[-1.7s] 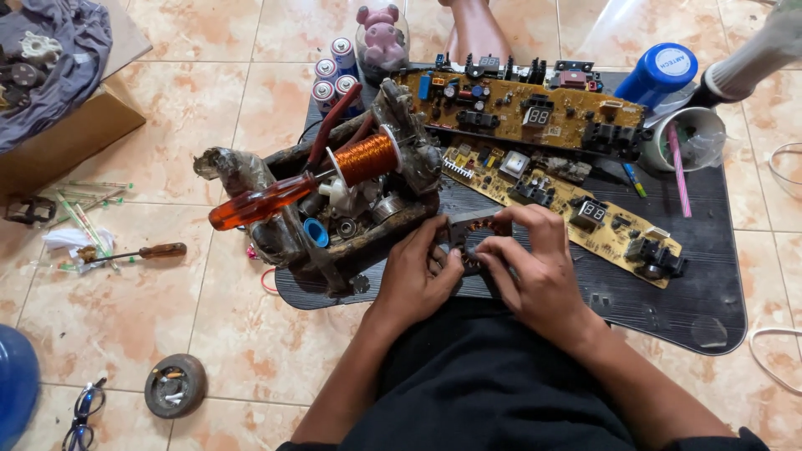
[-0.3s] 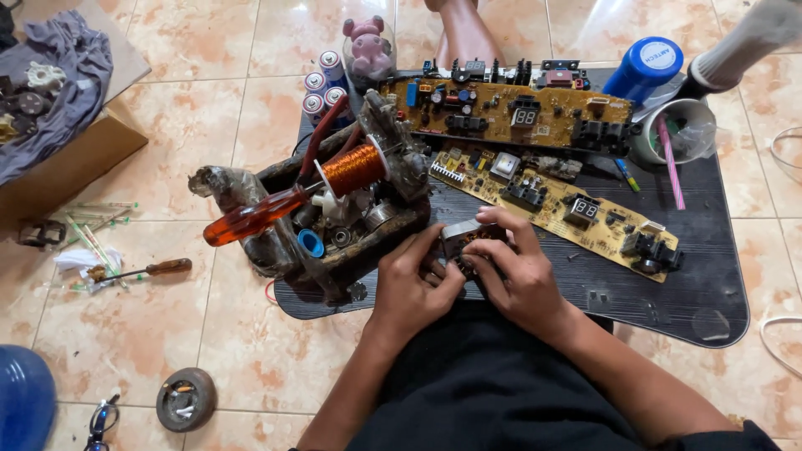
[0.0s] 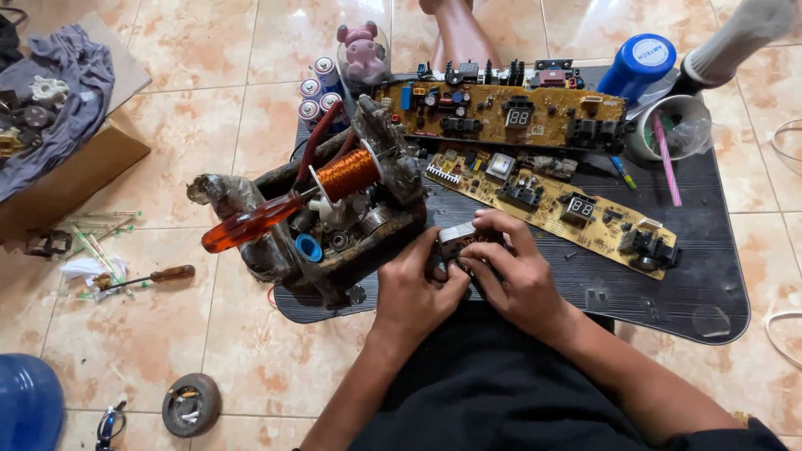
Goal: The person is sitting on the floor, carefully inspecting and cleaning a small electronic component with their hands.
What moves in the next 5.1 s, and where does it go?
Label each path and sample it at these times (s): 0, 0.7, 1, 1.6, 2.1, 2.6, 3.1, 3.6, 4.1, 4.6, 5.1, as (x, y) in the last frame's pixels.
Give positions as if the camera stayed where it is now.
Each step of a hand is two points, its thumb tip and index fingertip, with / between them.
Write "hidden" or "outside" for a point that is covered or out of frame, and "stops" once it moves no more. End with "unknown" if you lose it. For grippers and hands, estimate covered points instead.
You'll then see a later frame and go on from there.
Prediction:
right hand: (464, 256)/(464, 249) (451, 260)/(455, 253) (448, 257)/(446, 248) (447, 242)/(446, 236) (449, 241)/(447, 242) (454, 271)/(461, 258) (449, 274)/(465, 255) (444, 280)/(463, 253) (469, 243)/(469, 248) (454, 263)/(451, 262) (452, 265)/(450, 262)

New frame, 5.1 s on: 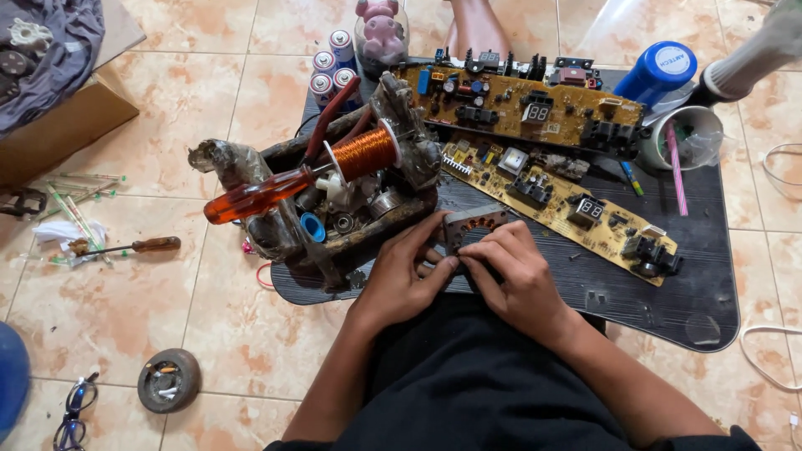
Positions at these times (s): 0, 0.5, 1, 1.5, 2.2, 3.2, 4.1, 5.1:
right hand: (465, 255)/(462, 253) (461, 255)/(458, 255) (462, 236)/(458, 231) (473, 253)/(475, 250) (468, 252)/(481, 246) (482, 231)/(482, 227) (464, 244)/(464, 238) (462, 238)/(462, 233)

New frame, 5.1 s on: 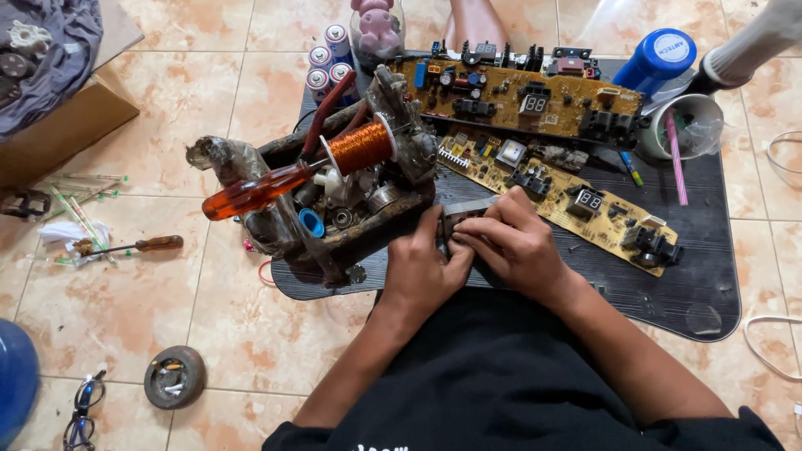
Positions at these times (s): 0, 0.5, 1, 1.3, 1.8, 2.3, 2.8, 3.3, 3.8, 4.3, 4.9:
right hand: (459, 230)/(459, 225) (468, 247)/(477, 244) (463, 247)/(471, 236) (458, 249)/(466, 232) (460, 252)/(466, 230) (474, 225)/(475, 228) (473, 227)/(475, 223) (464, 242)/(463, 239) (460, 233)/(460, 232) (460, 230)/(458, 223) (460, 231)/(458, 230)

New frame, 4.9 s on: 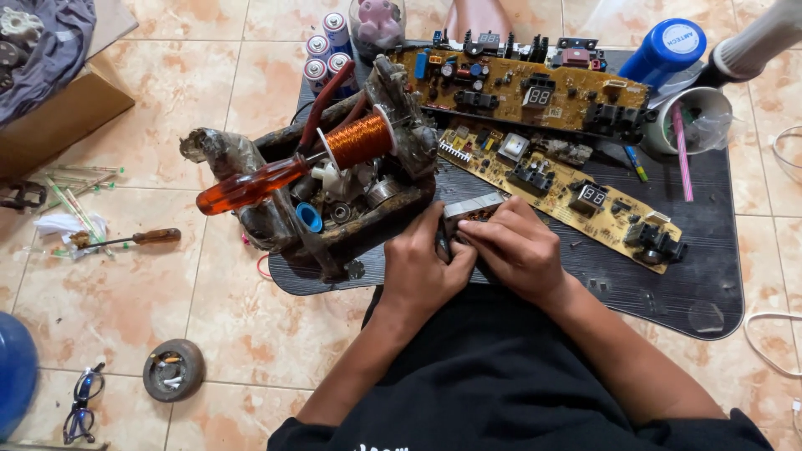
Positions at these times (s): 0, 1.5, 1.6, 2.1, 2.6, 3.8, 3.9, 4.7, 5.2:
right hand: (462, 228)/(460, 227) (463, 228)/(462, 225) (463, 227)/(462, 223) (473, 242)/(477, 242) (461, 252)/(473, 238) (469, 240)/(470, 239) (462, 240)/(466, 239) (460, 227)/(459, 223) (471, 243)/(489, 245)

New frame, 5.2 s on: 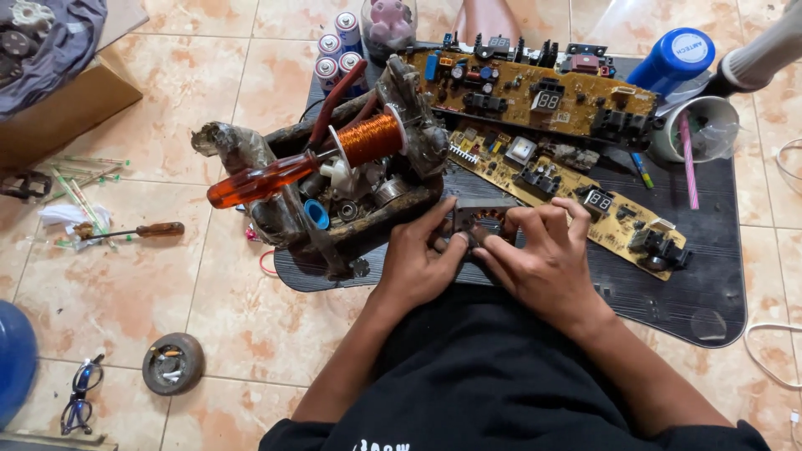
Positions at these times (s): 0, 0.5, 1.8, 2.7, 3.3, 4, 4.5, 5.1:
right hand: (478, 244)/(496, 246) (471, 249)/(480, 236) (483, 236)/(486, 234) (475, 241)/(477, 239) (471, 233)/(472, 230) (482, 244)/(486, 239) stops

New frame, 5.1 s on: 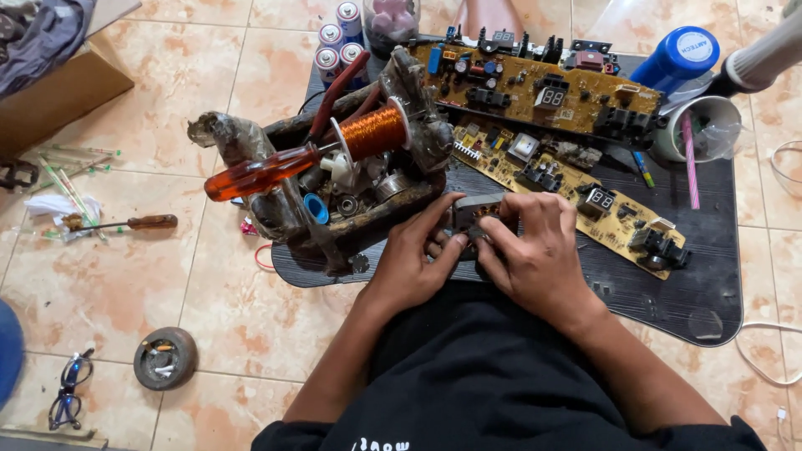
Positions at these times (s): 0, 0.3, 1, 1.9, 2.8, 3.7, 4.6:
right hand: (479, 236)/(490, 231) (491, 227)/(499, 232) (473, 239)/(470, 233) (471, 229)/(481, 235) (472, 234)/(477, 238) (473, 251)/(480, 235) (471, 242)/(482, 232)

